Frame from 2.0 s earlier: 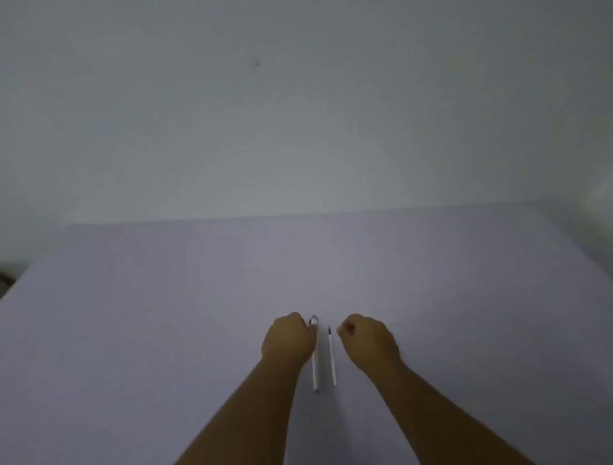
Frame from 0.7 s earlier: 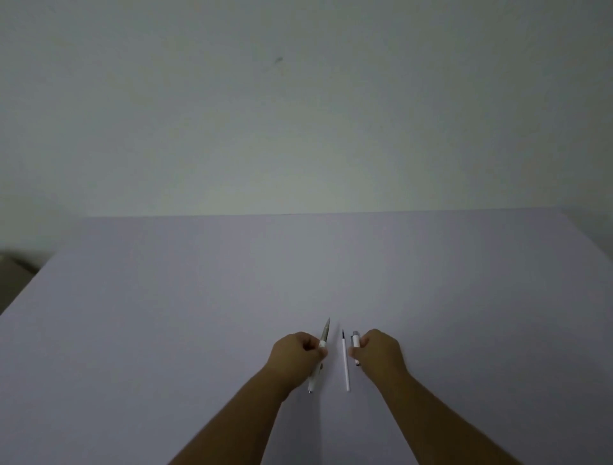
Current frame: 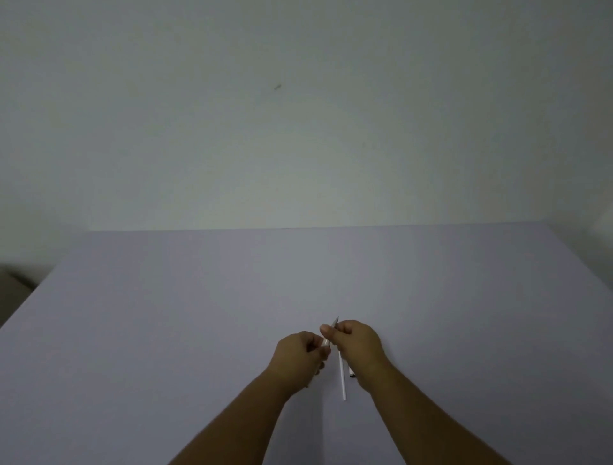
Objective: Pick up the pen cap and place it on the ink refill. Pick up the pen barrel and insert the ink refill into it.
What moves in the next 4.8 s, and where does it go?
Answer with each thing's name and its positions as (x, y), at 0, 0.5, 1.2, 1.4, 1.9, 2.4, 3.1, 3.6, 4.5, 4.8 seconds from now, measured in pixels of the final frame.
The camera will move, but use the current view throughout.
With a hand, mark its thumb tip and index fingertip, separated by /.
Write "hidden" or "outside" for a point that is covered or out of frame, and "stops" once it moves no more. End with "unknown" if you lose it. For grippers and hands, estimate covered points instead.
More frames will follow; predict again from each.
white pen barrel: (318, 361) (315, 350) (312, 348) (309, 348) (308, 347) (310, 345) (309, 338) (304, 342) (320, 382) (330, 380)
silver pen grip tip: (333, 327) (330, 341) (325, 344) (329, 340) (324, 341) (325, 341) (325, 326) (342, 302) (358, 365) (358, 365)
clear refill with dark ink: hidden hidden hidden hidden hidden hidden hidden (322, 327) (330, 344) (340, 343)
left hand: (326, 341)/(327, 351) (314, 342)/(318, 346) (311, 338)/(313, 343) (310, 339)/(313, 341) (309, 336)/(310, 338) (310, 336)/(312, 340) (309, 328)/(317, 335) (316, 326)/(321, 332) (324, 355)/(330, 353) (333, 357)/(339, 352)
right hand: (320, 325)/(332, 344) (329, 339)/(327, 338) (320, 337)/(322, 342) (326, 344)/(322, 336) (325, 338)/(324, 336) (324, 336)/(325, 338) (326, 321)/(326, 322) (345, 298)/(345, 286) (366, 358)/(363, 358) (348, 338)/(349, 346)

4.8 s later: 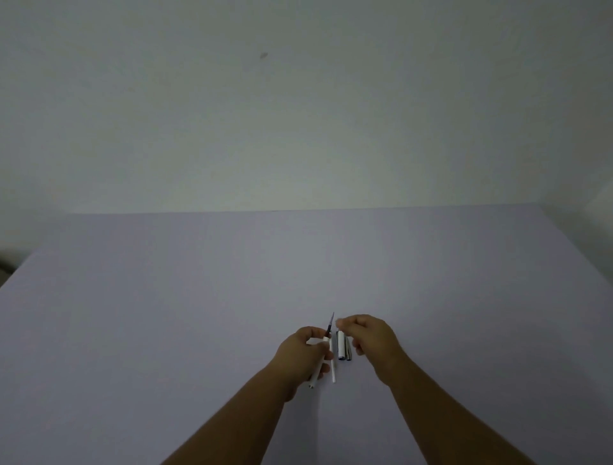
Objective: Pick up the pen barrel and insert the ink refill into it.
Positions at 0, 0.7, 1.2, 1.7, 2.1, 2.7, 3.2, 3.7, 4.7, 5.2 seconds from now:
white pen barrel: (319, 363) (310, 366) (302, 364) (288, 351) (296, 348) (308, 361) (301, 367) (299, 365) (302, 337) (305, 320)
silver pen grip tip: (349, 348) (349, 348) (349, 348) (349, 348) (349, 348) (349, 348) (351, 334) (350, 320) (322, 311) (325, 302)
white ink refill: (332, 359) (332, 359) (333, 355) (314, 329) (318, 318) (322, 332) (315, 333) (313, 332) hidden hidden
clear refill with dark ink: (329, 327) (354, 355) stops
left hand: (323, 340)/(329, 336) (316, 353)/(316, 346) (307, 350)/(307, 344) (292, 351)/(293, 345) (300, 347)/(303, 342) (319, 347)/(322, 337) (312, 354)/(314, 343) (309, 351)/(313, 341) (310, 331)/(308, 329) (306, 319)/(307, 319)
right hand: (338, 321)/(339, 330) (354, 332)/(366, 346) (334, 322)/(337, 323) (319, 305)/(322, 319) (337, 294)/(331, 306) (342, 313)/(346, 329) (353, 340)/(353, 344) (351, 320)/(360, 336) (314, 313)/(317, 316) (310, 300)/(312, 305)

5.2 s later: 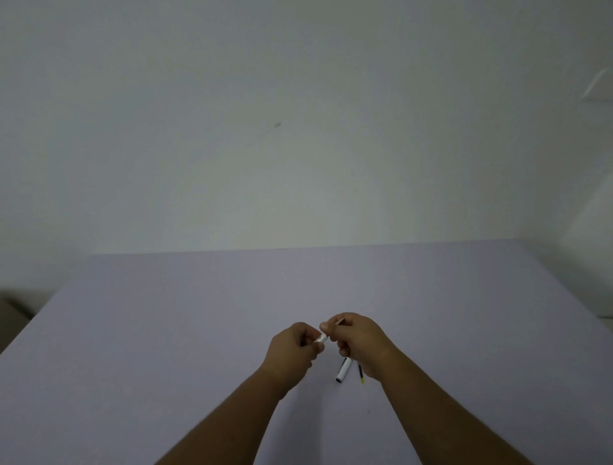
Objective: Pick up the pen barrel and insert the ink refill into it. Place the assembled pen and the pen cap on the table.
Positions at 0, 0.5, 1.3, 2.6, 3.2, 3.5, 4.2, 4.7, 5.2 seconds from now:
white pen barrel: (318, 342) (320, 335) (320, 328) (327, 332) (326, 329) (328, 333) (309, 371) (312, 379) (325, 370)
white pen cap with clip: (344, 369) (344, 369) (344, 369) (344, 369) (344, 369) (344, 369) (343, 368) (337, 320) (334, 327)
silver pen grip tip: (335, 326) (336, 321) (336, 311) (341, 316) (341, 313) (341, 314) (313, 337) (318, 343) hidden
left hand: (318, 342)/(320, 341) (320, 334)/(323, 334) (322, 325)/(323, 326) (328, 330)/(328, 330) (326, 327)/(326, 326) (329, 332)/(329, 330) (316, 364)/(315, 361) (317, 373)/(319, 369) (328, 362)/(333, 358)
right hand: (322, 324)/(324, 329) (324, 308)/(330, 325) (325, 304)/(329, 317) (333, 310)/(331, 317) (332, 311)/(329, 315) (332, 313)/(330, 322) (340, 360)/(352, 355) (336, 322)/(332, 326) (330, 329)/(329, 333)

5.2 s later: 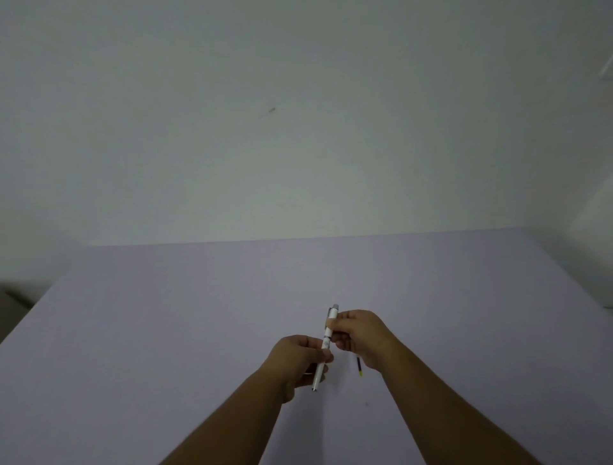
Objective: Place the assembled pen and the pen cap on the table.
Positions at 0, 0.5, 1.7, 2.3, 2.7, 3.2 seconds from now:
white pen barrel: (321, 365) (327, 366) (333, 384) stops
white pen cap with clip: (330, 321) (337, 322) (332, 347) stops
clear refill with dark ink: (361, 374) (361, 374) (351, 372) stops
left hand: (324, 356)/(329, 352) (329, 356)/(334, 353) (334, 370)/(330, 365) (332, 369)/(327, 366) (331, 370)/(325, 365) (329, 368)/(319, 360)
right hand: (326, 323)/(326, 327) (333, 324)/(331, 327) (353, 366)/(351, 362) (348, 366)/(350, 363) (348, 366)/(350, 365) (352, 360)/(356, 363)

